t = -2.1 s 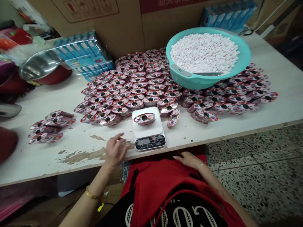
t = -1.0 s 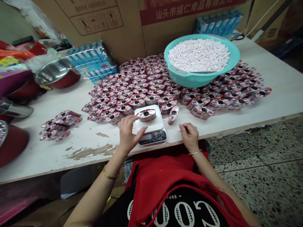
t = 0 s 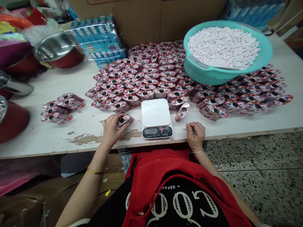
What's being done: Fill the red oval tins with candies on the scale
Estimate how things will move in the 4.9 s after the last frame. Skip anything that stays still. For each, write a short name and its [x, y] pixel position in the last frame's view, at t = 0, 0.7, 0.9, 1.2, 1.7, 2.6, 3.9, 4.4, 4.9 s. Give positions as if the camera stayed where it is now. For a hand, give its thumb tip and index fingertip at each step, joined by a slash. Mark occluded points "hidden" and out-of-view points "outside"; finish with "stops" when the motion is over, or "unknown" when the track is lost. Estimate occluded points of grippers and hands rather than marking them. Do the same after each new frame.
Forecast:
red oval tin: [124, 121] [123, 122] [123, 123] [122, 122] [124, 121] [152, 110] stops
left hand: [129, 123]/[123, 114] [122, 132]/[118, 124] [123, 130]/[119, 121] [119, 133]/[115, 125] [124, 124]/[121, 116] [135, 111]/[133, 100] [131, 126]/[131, 122] [130, 129]/[130, 125] [129, 133]/[130, 127]
right hand: [187, 124]/[187, 127] [187, 127]/[188, 129] [186, 127]/[187, 129] [185, 127]/[186, 129] [184, 125]/[184, 126] [220, 45]/[231, 35] [221, 56]/[223, 57] [165, 82]/[165, 84] [150, 110]/[148, 108]

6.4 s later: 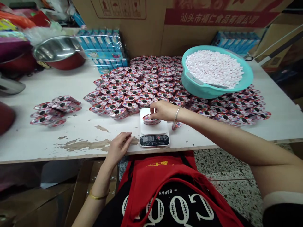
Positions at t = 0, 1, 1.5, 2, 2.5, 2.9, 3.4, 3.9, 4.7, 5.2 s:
left hand: [132, 138]/[133, 134] [144, 132]/[143, 118] [153, 128]/[153, 116] [146, 125]/[145, 116] [141, 128]/[141, 121] [141, 130]/[140, 123] [139, 128]/[138, 121] [158, 122]/[162, 115] [158, 124]/[159, 111] [152, 124]/[154, 115]
right hand: [149, 118]/[153, 116] [169, 112]/[168, 111] [165, 113]/[163, 115] [155, 114]/[151, 114] [153, 115]/[153, 117] [151, 114]/[150, 118] [180, 98]/[176, 99] [195, 135]/[195, 133] [194, 134]/[191, 132] [196, 136]/[191, 133]

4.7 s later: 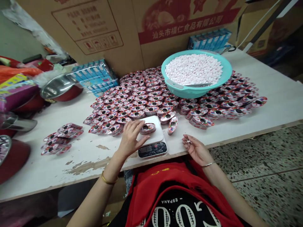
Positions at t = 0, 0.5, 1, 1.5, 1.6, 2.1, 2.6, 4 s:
red oval tin: [147, 128] [147, 130] [118, 138] [116, 135] stops
red oval tin: [71, 132] [71, 132] [71, 132] [68, 132] [62, 132] [146, 126] stops
left hand: [149, 135]/[147, 122] [143, 136]/[143, 127] [113, 140]/[109, 130] [64, 137]/[64, 135] [65, 132]/[64, 132] [145, 129]/[147, 120] [136, 137]/[133, 127] [146, 138]/[143, 125]

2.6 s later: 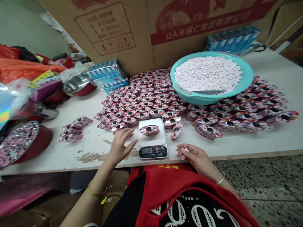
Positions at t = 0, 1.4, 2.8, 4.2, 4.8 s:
left hand: [136, 139]/[135, 129] [146, 141]/[144, 129] [129, 144]/[130, 139] [131, 143]/[133, 138] [132, 146]/[134, 140]
right hand: [181, 149]/[178, 147] [162, 111]/[160, 110] [143, 125]/[143, 126] [204, 74]/[205, 73] [141, 125]/[141, 125]

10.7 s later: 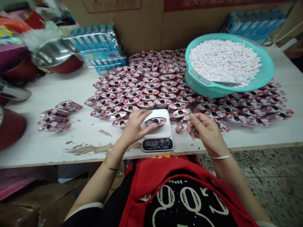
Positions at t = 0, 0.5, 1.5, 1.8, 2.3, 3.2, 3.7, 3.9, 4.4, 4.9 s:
red oval tin: [155, 122] [88, 130] [101, 120] stops
red oval tin: [69, 107] [69, 107] [85, 94] [154, 122] stops
left hand: [158, 126]/[156, 112] [93, 132]/[92, 122] [92, 101]/[86, 90] [157, 125]/[157, 116] [137, 126]/[138, 117] [131, 143]/[131, 138] stops
right hand: [192, 115]/[191, 122] [177, 121]/[176, 127] [234, 58]/[230, 62] [207, 76]/[215, 69] [231, 59]/[227, 64] [157, 119]/[157, 123] [155, 119]/[151, 119] [152, 115]/[152, 118] [155, 119]/[151, 124] [151, 112]/[151, 113]

